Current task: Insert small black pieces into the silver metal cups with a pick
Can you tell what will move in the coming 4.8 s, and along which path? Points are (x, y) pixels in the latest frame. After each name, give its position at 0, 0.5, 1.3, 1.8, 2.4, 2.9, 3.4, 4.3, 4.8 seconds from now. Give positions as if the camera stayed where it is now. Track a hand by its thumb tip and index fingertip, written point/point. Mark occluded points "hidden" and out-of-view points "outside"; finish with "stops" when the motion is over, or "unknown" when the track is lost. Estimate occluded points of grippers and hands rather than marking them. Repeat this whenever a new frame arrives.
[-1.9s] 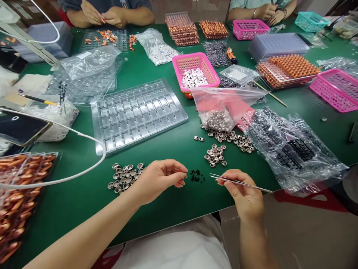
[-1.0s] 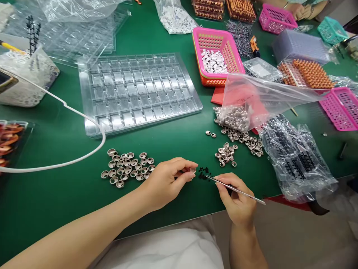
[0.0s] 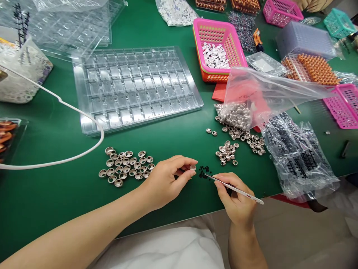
metal tweezers: (234, 189) (234, 190) (247, 196) (237, 206) (236, 212) (237, 217) (237, 223) (240, 240) (220, 236)
silver metal cup: (192, 168) (194, 169) (196, 174) (198, 180) (200, 182) (200, 183) (200, 182) (204, 192) (203, 197)
left hand: (194, 170)/(198, 166) (195, 172)/(198, 167) (197, 177)/(202, 173) (196, 184)/(207, 179) (197, 184)/(205, 178) (198, 184)/(206, 181) (198, 184)/(206, 180) (203, 194)/(210, 191) (205, 200)/(212, 197)
right hand: (217, 184)/(218, 181) (217, 184)/(217, 180) (228, 187)/(231, 187) (216, 196)/(217, 194) (214, 198)/(215, 197) (216, 199)/(217, 199) (217, 201)/(216, 203) (220, 205)/(217, 203) (212, 208)/(204, 203)

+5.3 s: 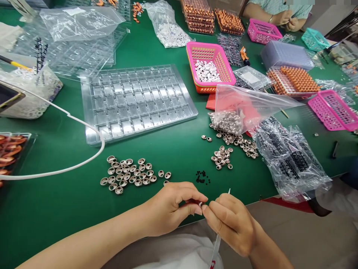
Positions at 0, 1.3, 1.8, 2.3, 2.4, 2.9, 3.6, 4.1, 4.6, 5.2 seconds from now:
metal tweezers: (218, 241) (213, 236) (235, 232) (219, 238) (218, 239) (217, 247) (210, 231) (271, 210) (274, 207) (253, 195)
silver metal cup: (201, 204) (200, 201) (202, 199) (203, 204) (203, 205) (202, 209) (199, 201) (182, 187) (167, 174) (167, 174)
silver metal cup: (204, 137) (204, 137) (204, 137) (204, 137) (204, 137) (204, 137) (204, 137) (204, 137) (203, 137) (200, 153)
left hand: (203, 208)/(209, 205) (201, 205)/(208, 204) (205, 205)/(207, 197) (203, 210)/(209, 205) (203, 210)/(210, 206) (205, 214)/(211, 210) (198, 204)/(204, 202) (168, 175)/(168, 174) (202, 138)/(203, 136) (199, 171)/(204, 174)
right hand: (217, 221)/(201, 214) (209, 210)/(204, 215) (216, 202)/(217, 203) (214, 214)/(206, 211) (215, 216)/(204, 210) (216, 223)/(202, 217) (208, 210)/(199, 208) (246, 189)/(247, 192) (258, 190)/(249, 196) (270, 192)/(241, 178)

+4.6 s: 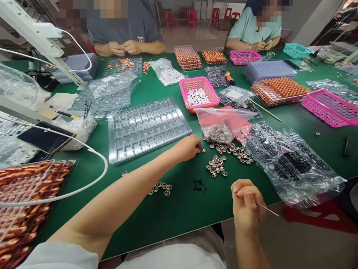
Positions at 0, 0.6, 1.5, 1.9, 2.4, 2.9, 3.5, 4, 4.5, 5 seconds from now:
metal tweezers: (263, 207) (241, 196) (229, 189) (225, 191) (226, 192) (224, 191) (225, 191) (223, 193) (222, 193) (228, 194)
silver metal cup: (199, 149) (196, 163) (188, 194) (187, 190) (188, 189) (189, 188) (188, 187) (189, 186) (189, 187) (190, 189)
left hand: (198, 150)/(200, 149) (193, 179)/(198, 181) (188, 193)/(191, 195) (186, 188)/(190, 188) (187, 190)/(194, 185) (188, 192)/(195, 187) (187, 190)/(195, 185) (186, 189)/(195, 185) (187, 189)/(194, 185) (189, 192)/(195, 188)
right hand: (247, 192)/(240, 199) (255, 192)/(230, 182) (235, 184)/(222, 188) (213, 191)/(213, 187) (214, 192)/(215, 188) (211, 191)/(212, 186) (212, 191)/(213, 186) (211, 194)/(210, 190) (210, 194)/(210, 191) (214, 192)/(215, 190)

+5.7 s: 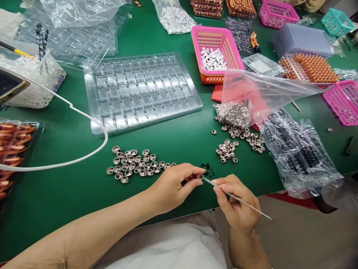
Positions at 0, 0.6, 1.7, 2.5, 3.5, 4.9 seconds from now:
metal tweezers: (237, 198) (234, 202) (266, 228) (226, 231) (228, 236) (220, 229)
silver metal cup: (200, 176) (201, 177) (203, 182) (205, 196) (206, 200) (204, 194)
left hand: (199, 180)/(206, 174) (200, 180)/(204, 174) (203, 185)/(209, 182) (208, 201)/(214, 196) (206, 203)/(216, 198) (203, 197)/(210, 190)
right hand: (217, 190)/(220, 189) (215, 191)/(218, 191) (241, 200)/(233, 195) (216, 209)/(207, 201) (223, 219)/(206, 208) (221, 213)/(203, 203)

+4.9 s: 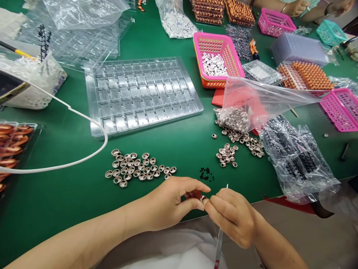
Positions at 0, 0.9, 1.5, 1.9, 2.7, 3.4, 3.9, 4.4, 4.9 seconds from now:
metal tweezers: (220, 236) (220, 239) (221, 239) (220, 236) (223, 239) (223, 240) (228, 236) (229, 234) (271, 211)
silver metal cup: (204, 199) (204, 202) (204, 203) (204, 201) (206, 200) (206, 202) (206, 199) (205, 197) (204, 190)
left hand: (203, 202)/(210, 195) (203, 203)/(209, 204) (201, 201)/(211, 202) (201, 200)/(209, 200) (205, 203)/(210, 201) (204, 202)/(210, 202) (206, 203)/(209, 200) (205, 200)/(209, 196) (203, 195)/(207, 192)
right hand: (221, 219)/(203, 208) (222, 225)/(201, 210) (223, 227)/(203, 211) (222, 219)/(201, 208) (225, 221)/(206, 208) (226, 227)/(206, 211) (215, 206)/(210, 202) (219, 206)/(212, 202) (279, 215)/(246, 198)

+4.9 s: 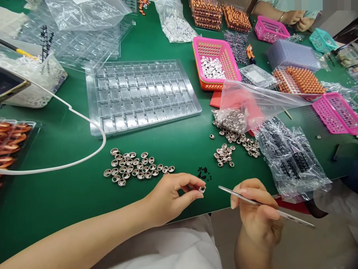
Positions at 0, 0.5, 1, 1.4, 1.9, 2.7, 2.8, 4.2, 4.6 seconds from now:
metal tweezers: (266, 207) (252, 213) (244, 213) (242, 213) (244, 214) (242, 214) (242, 214) (271, 234) (228, 232)
silver metal cup: (202, 189) (202, 189) (201, 190) (202, 190) (201, 190) (201, 190) (201, 190) (203, 191) (204, 197)
right hand: (273, 210)/(243, 196) (232, 210)/(234, 203) (225, 208)/(224, 203) (224, 208)/(223, 203) (225, 208)/(224, 203) (224, 207)/(223, 203) (224, 208)/(223, 203) (242, 205)/(235, 205) (217, 207)/(210, 203)

